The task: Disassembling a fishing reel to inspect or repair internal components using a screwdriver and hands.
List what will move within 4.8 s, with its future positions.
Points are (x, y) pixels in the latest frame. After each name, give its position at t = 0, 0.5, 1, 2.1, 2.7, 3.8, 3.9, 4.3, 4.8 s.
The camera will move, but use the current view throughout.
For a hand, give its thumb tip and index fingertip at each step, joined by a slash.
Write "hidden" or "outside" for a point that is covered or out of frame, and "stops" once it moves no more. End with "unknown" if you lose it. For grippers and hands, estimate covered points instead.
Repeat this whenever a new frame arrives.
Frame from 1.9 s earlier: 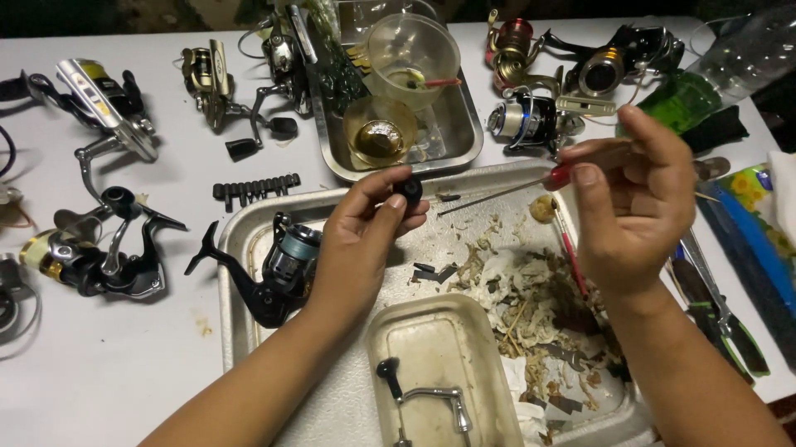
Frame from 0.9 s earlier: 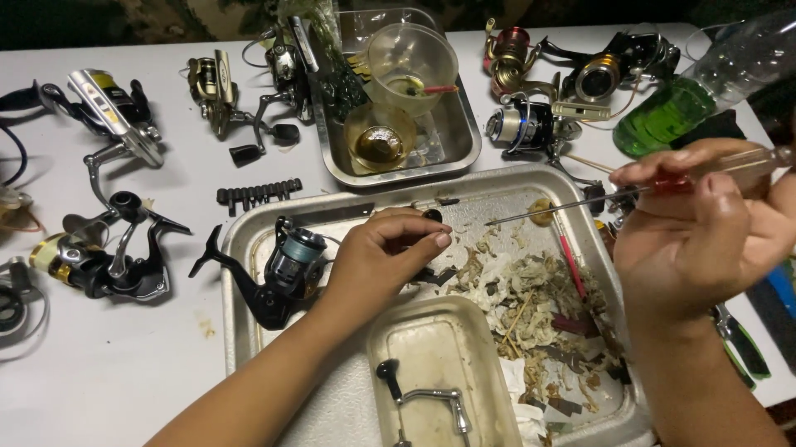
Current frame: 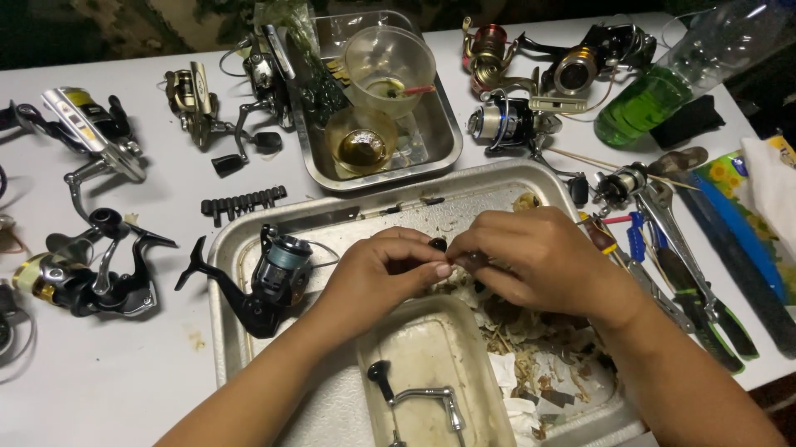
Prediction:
screwdriver with clear and red handle: (479, 258) (520, 242) (504, 274) (496, 245) (492, 239) (573, 192) (586, 192) (628, 218) (579, 223)
small round black reel knob: (438, 246) (427, 225) (430, 226) (429, 230) (430, 229) (422, 226) stops
left hand: (447, 272)/(449, 261) (431, 260)/(435, 240) (433, 259)/(439, 241) (422, 258)/(419, 214) (427, 254)/(423, 213) (416, 239)/(422, 205) (415, 239)/(423, 206) (430, 256)/(431, 212) (429, 255)/(429, 213)
right hand: (474, 262)/(457, 252) (471, 230)/(467, 226) (455, 260)/(452, 259) (448, 234)/(442, 231) (442, 234)/(438, 229) (567, 205)/(531, 166) (597, 190)/(576, 151) (714, 213)/(720, 180) (638, 224)/(651, 191)

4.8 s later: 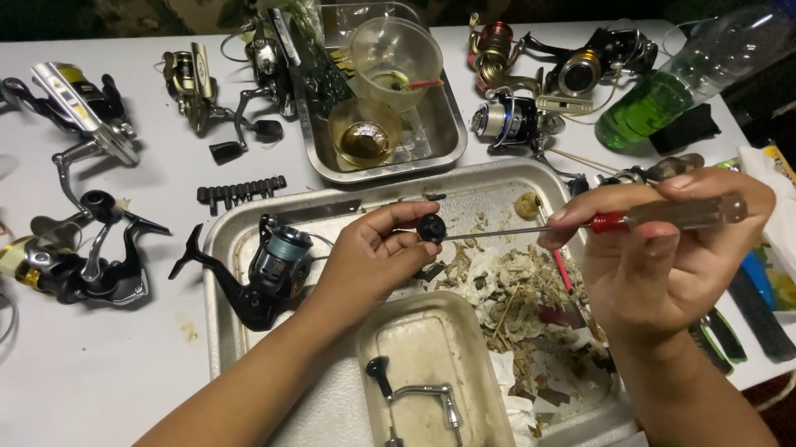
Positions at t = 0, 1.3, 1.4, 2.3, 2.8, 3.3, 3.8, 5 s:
screwdriver with clear and red handle: (597, 223) (579, 224) (581, 225) (577, 218) (569, 208) (569, 215) (568, 221) (596, 214)
right hand: (660, 227)/(672, 193) (667, 235)/(706, 172) (651, 227)/(709, 181) (662, 233)/(702, 179) (672, 231)/(699, 164) (673, 234)/(697, 161) (671, 238)/(712, 161) (646, 210)/(714, 157)

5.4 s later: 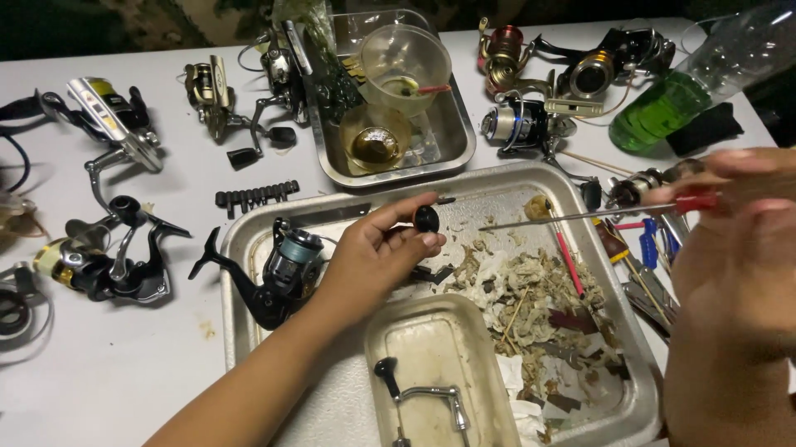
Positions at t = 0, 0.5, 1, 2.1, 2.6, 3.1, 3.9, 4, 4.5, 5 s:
screwdriver with clear and red handle: (678, 205) (613, 221) (585, 237) (554, 243) (539, 268) (537, 280) (527, 279) (530, 277) (535, 278) (537, 280)
small round black reel knob: (425, 220) (413, 228) (411, 221) (406, 224) (398, 226) (400, 229) (397, 230) stops
left hand: (436, 243)/(436, 195) (430, 248)/(444, 217) (401, 207)/(436, 211) (397, 204)/(438, 217) (388, 213)/(424, 214) (390, 223)/(426, 216) (384, 228)/(424, 204) (381, 225)/(419, 202) (379, 229)/(423, 202) (376, 226)/(419, 195)
right hand: (761, 214)/(756, 156) (672, 227)/(717, 211) (628, 248)/(679, 239) (582, 257)/(610, 246) (553, 283)/(552, 257) (558, 292)/(534, 272) (548, 287)/(527, 282) (547, 292)/(527, 271) (558, 286)/(539, 274) (540, 298)/(550, 276)

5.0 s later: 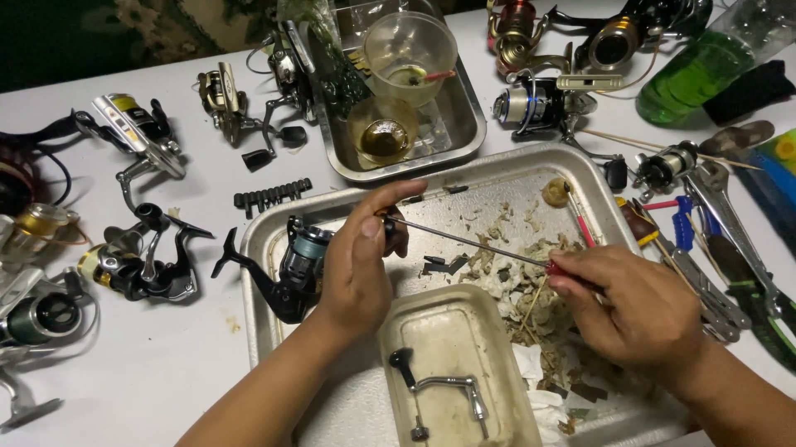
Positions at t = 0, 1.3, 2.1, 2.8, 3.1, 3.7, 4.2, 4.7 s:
screwdriver with clear and red handle: (547, 266) (542, 266) (525, 252) (505, 268) (498, 271) (511, 269) (627, 288) (573, 284)
small round black reel knob: (388, 222) (393, 222) (379, 207) (381, 212) (378, 213) (374, 212) (388, 203) (441, 233)
left hand: (370, 219)/(417, 184) (379, 221)/(424, 192) (360, 188)/(405, 193) (367, 201)/(404, 209) (362, 204)/(398, 210) (359, 205)/(394, 207) (363, 187)/(403, 190) (439, 238)/(456, 211)
right hand: (551, 285)/(561, 262) (559, 273)/(536, 258) (537, 275)/(534, 252) (526, 289)/(512, 267) (521, 296)/(505, 275) (522, 283)/(506, 260) (640, 308)/(623, 278) (545, 282)/(547, 264)

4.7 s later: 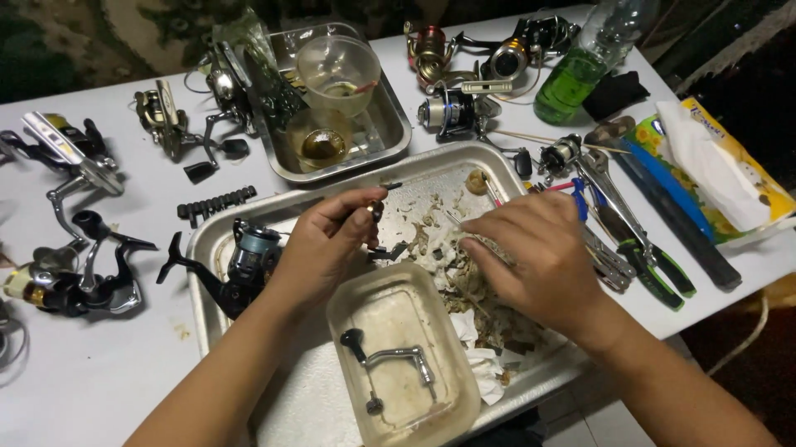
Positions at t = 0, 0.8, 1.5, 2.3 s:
screwdriver with clear and red handle: (485, 243) (434, 223) (430, 221) hidden
left hand: (371, 213)/(387, 195) (391, 233)/(385, 198) stops
right hand: (464, 245)/(463, 230) (395, 221)/(389, 218) (397, 223)/(394, 218) (392, 238)/(391, 223)

